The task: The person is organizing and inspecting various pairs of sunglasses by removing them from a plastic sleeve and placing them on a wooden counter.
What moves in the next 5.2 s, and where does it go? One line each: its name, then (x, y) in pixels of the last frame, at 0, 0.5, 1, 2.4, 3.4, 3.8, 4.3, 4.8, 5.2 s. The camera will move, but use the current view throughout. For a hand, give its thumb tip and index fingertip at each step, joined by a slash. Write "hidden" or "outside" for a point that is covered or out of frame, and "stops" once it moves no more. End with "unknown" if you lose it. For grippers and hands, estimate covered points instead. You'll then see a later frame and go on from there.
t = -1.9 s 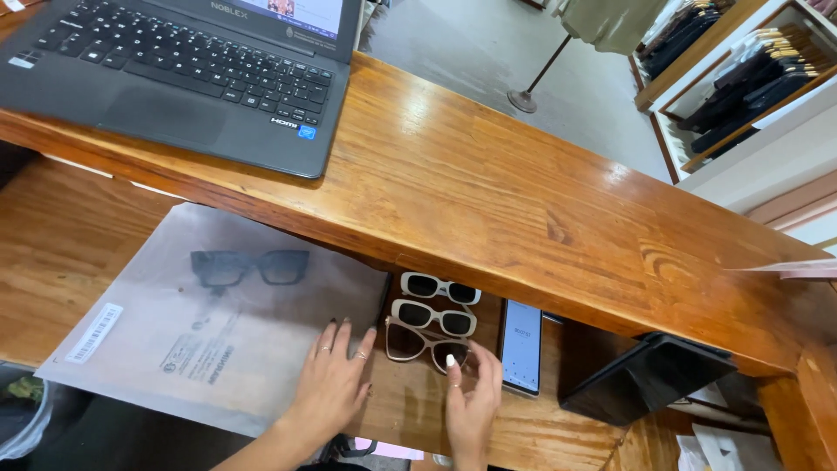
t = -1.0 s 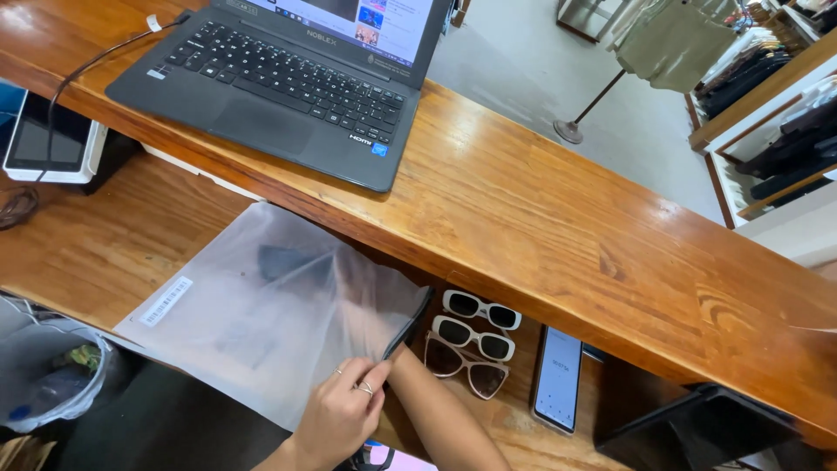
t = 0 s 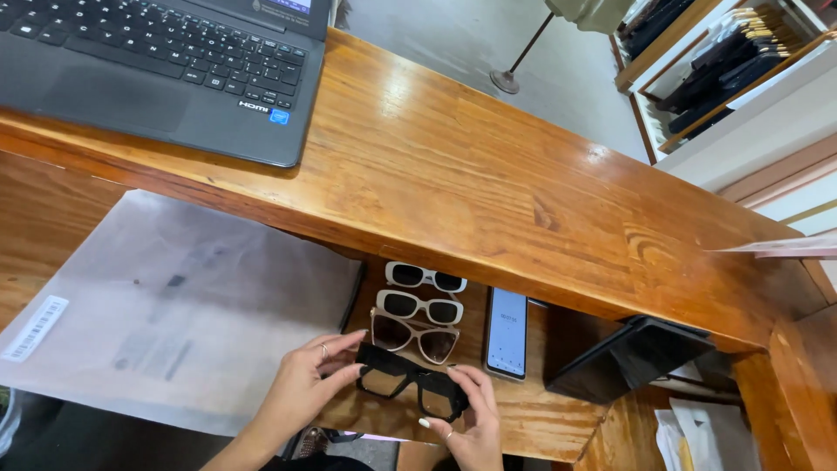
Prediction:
white rectangular sunglasses: (426, 277) (426, 277) (426, 277) (404, 335) (385, 388) (388, 383) (386, 386) (387, 407) (456, 372)
left hand: (359, 368)/(362, 332) (371, 390)/(363, 353) (377, 395)/(352, 346) (355, 336)/(354, 318) (332, 384)/(338, 360) (331, 388)/(339, 370) (347, 402)/(341, 362) (341, 393)/(342, 392) (347, 402)/(330, 367)
right hand: (428, 413)/(447, 369) (423, 409)/(439, 372) (425, 406)/(451, 361) (440, 357)/(448, 342) (437, 406)/(446, 393) (435, 412)/(443, 395) (418, 405)/(417, 379) (425, 421)/(421, 392) (485, 390)/(485, 380)

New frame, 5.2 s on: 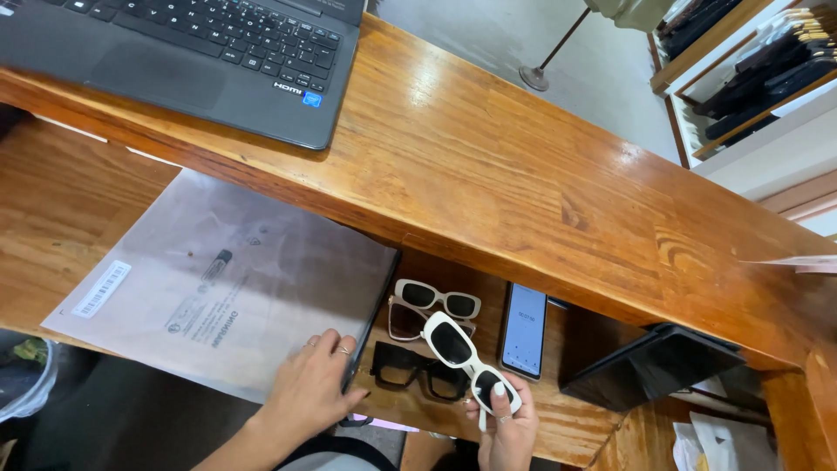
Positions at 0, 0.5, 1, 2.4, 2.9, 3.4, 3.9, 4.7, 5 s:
white rectangular sunglasses: (471, 365) (442, 356) (400, 365) (416, 385) (409, 361) (298, 251) (245, 217) stops
frosted plastic zip sleeve: (228, 288) (229, 286) (231, 285) (228, 287) (229, 284) (222, 286) (210, 278) stops
left hand: (361, 386)/(346, 351) (331, 363)/(337, 353) (322, 350)/(333, 346) (344, 379)/(351, 360) (326, 362)/(327, 335) (333, 372)/(338, 329) (316, 356)/(315, 314) (414, 299)/(396, 280) (413, 286)/(404, 267)
right hand: (499, 385)/(499, 376) (483, 384)/(470, 367) (434, 380)/(428, 363) (439, 404)/(442, 382) (443, 368)/(439, 358) (338, 278)/(331, 265) (322, 285)/(312, 289) (470, 290)/(473, 297) (480, 289)/(481, 285)

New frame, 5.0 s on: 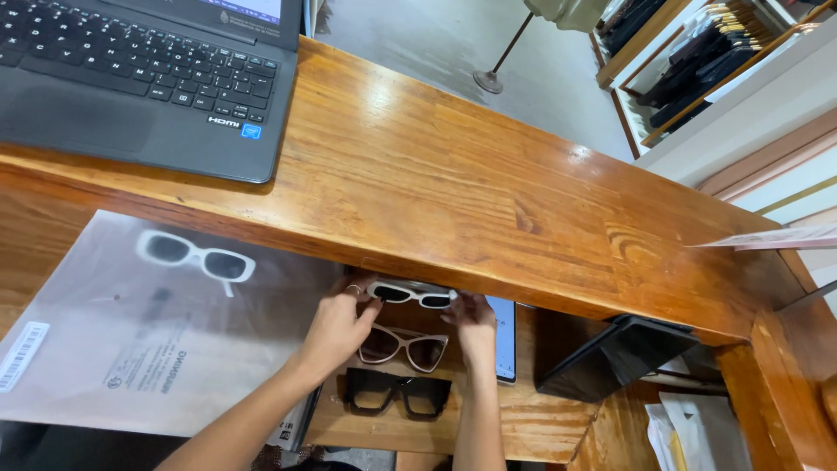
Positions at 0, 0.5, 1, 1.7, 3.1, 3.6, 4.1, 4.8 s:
off-white rounded sunglasses: (413, 296) (392, 379) (389, 396) (381, 396) (385, 433) (411, 405) (426, 387) (264, 322)
left hand: (383, 303)/(372, 285) (351, 389)/(348, 368) (347, 401)/(345, 381) (321, 398)/(327, 369) (357, 433)/(352, 403) (341, 392)/(340, 372) (309, 386)/(315, 365) (311, 395)/(305, 352)
right hand: (451, 297)/(452, 293) (434, 398)/(441, 374) (443, 403)/(445, 386) (444, 404)/(449, 393) (401, 462)/(393, 399) (448, 408)/(445, 400) (472, 398)/(464, 391) (308, 330)/(303, 333)

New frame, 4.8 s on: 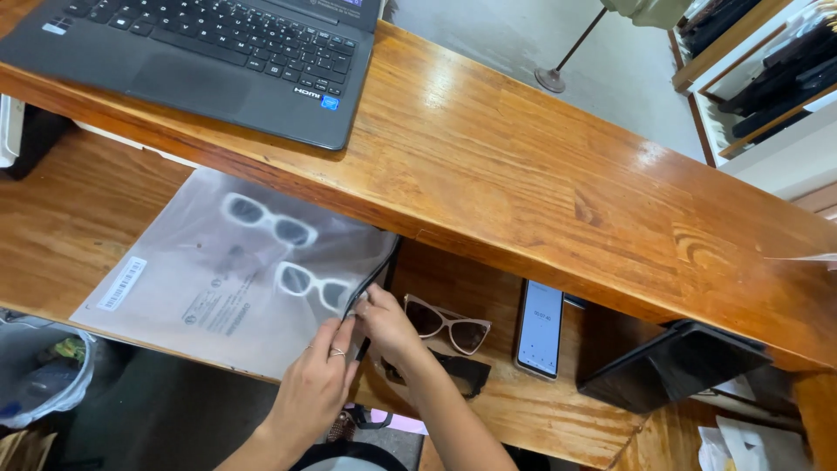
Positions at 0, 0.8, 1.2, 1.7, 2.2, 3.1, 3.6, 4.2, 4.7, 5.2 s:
off-white rounded sunglasses: (318, 287) (224, 245) stops
pink cat-eye sunglasses: (446, 326) (446, 326) (446, 326) (445, 316) (432, 347) (426, 363) (425, 363) (427, 383) (457, 362) (375, 330)
left hand: (353, 361)/(351, 320) (340, 344)/(343, 314) (402, 335)/(402, 295) (406, 306)/(409, 282) (380, 356)/(378, 330) (376, 366)/(378, 349) (378, 374)/(381, 352) (387, 359)/(394, 330) (345, 355)/(355, 330) (340, 354)/(347, 310)
right hand: (355, 300)/(351, 303) (348, 298)/(331, 293) (509, 327)/(507, 325) (486, 315)/(488, 317) (474, 383)/(478, 375) (479, 393)/(483, 394) (464, 394)/(468, 390) (485, 395)/(478, 380) (512, 380)/(512, 370) (418, 321)/(413, 317)

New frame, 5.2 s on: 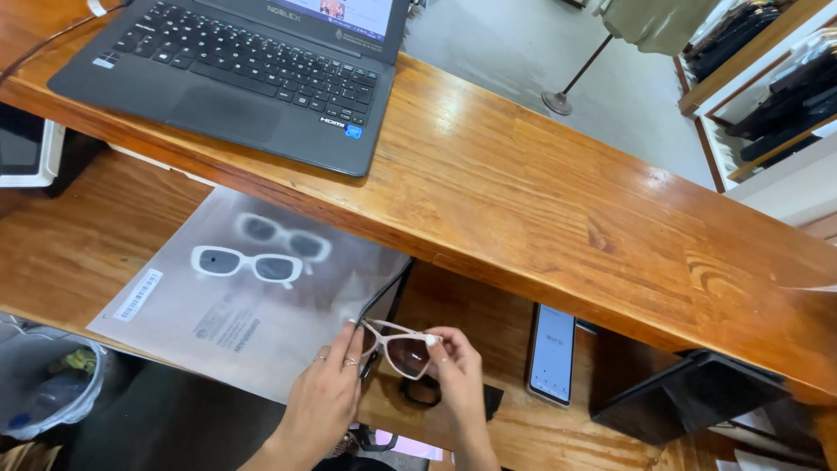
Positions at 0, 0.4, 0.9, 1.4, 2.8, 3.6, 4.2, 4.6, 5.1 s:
pink cat-eye sunglasses: (390, 348) (265, 309) (232, 294) stops
left hand: (353, 371)/(361, 327) (345, 386)/(366, 339) (335, 371)/(346, 329) (407, 397)/(395, 339) (403, 413)/(413, 379) (401, 406)/(404, 381) (371, 380)/(377, 354) (385, 379)/(409, 354) (389, 395)/(418, 379)
right hand: (431, 340)/(425, 336) (325, 295)/(321, 287) (326, 320)/(313, 309) (512, 385)/(509, 383) (485, 419)/(489, 399) (492, 406)/(499, 391) (489, 416)/(493, 384) (489, 410)/(485, 386) (485, 409)/(489, 378)

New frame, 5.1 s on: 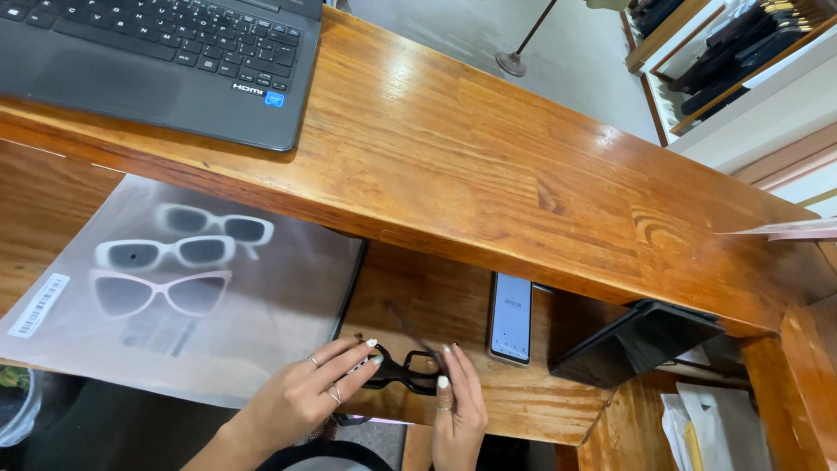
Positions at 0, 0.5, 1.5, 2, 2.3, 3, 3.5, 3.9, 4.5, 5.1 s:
black square sunglasses: (400, 370) (402, 383) (391, 361) (263, 365) (234, 347) (251, 305) (266, 269) stops
left hand: (344, 381)/(373, 361) (356, 363)/(351, 320) (302, 358)/(312, 321) (297, 386)/(326, 333) (304, 386)/(326, 345) (338, 275)/(339, 248) (338, 239)/(342, 232) (346, 236)/(345, 223) (318, 431)/(299, 394) (300, 411)/(289, 413)
right hand: (446, 380)/(448, 350) (458, 388)/(458, 368) (445, 355)/(442, 338) (331, 305)/(331, 299) (304, 291)/(306, 268) (359, 234)/(360, 233) (346, 254)/(346, 255) (308, 391)/(320, 405) (319, 401)/(312, 393) (332, 376)/(316, 368)

